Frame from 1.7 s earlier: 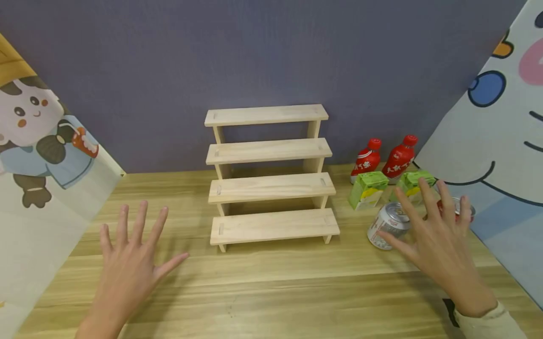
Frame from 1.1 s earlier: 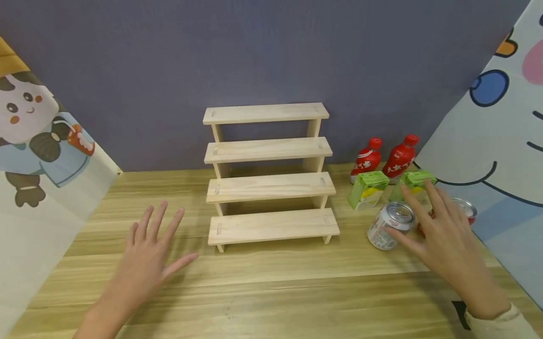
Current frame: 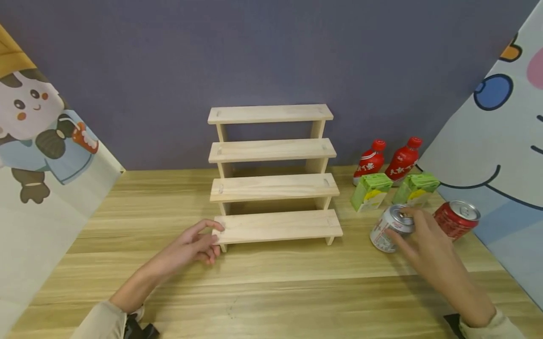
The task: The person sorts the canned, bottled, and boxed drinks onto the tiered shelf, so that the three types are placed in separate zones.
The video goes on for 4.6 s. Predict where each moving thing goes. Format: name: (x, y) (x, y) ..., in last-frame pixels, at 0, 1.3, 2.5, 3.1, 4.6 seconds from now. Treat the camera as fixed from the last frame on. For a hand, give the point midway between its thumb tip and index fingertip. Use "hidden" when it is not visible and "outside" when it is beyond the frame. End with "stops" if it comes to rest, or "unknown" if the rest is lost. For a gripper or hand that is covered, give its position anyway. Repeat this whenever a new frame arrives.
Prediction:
silver soda can: (391, 227) (392, 221) (375, 199) (360, 175) (290, 118)
right hand: (399, 225) (396, 215) (381, 193) (364, 171) (285, 102)

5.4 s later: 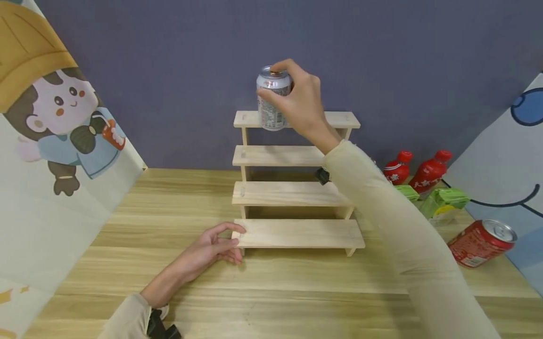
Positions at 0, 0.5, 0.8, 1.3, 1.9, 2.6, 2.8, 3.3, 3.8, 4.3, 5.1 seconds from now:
silver soda can: (273, 98) (263, 94) stops
right hand: (265, 78) (256, 72) (254, 74) (256, 76) (266, 79) (287, 90) (293, 96) (316, 115) (342, 141) (371, 168) (434, 209)

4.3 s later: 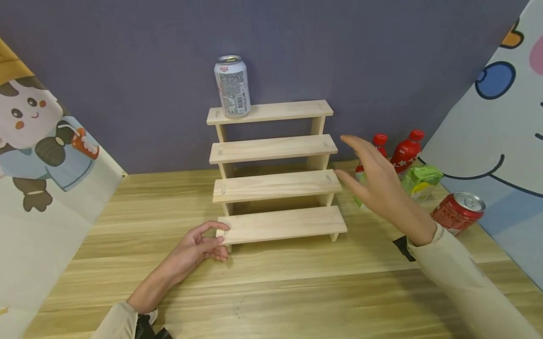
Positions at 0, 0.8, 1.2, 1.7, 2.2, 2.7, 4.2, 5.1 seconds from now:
red soda can: (457, 214) (457, 214) (457, 214) (457, 214) (450, 215) (450, 215) (452, 212) (441, 194)
right hand: (343, 155) (406, 189) (419, 196) (454, 190) (463, 200) (462, 204) (460, 203) (445, 186)

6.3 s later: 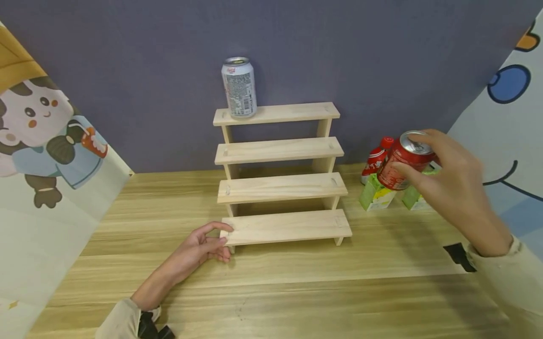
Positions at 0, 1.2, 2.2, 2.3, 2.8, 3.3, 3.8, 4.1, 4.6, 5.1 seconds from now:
red soda can: (406, 161) (351, 115) (324, 84) (322, 83) (311, 84) stops
right hand: (406, 154) (347, 102) (318, 61) (316, 60) (306, 58) (305, 61) (306, 62) (312, 61) (332, 76) (349, 94)

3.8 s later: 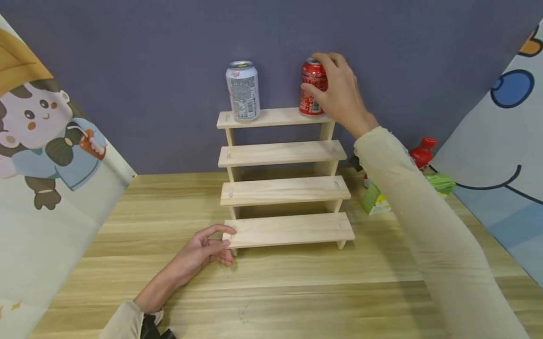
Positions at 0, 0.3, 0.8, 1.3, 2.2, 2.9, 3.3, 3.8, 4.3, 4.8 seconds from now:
right hand: (310, 65) (317, 65) (337, 79) (354, 98) (371, 149) (378, 172) (386, 176) (383, 185) stops

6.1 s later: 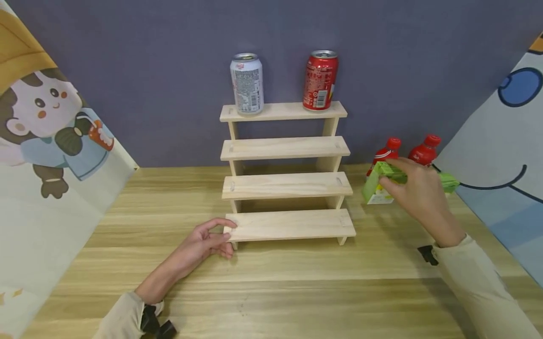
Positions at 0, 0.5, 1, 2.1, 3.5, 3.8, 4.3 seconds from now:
green juice box: (383, 183) (379, 167) (351, 159) (268, 129) (256, 125) stops
right hand: (388, 169) (388, 151) (353, 139) (265, 113) (256, 111) (258, 111) (265, 113)

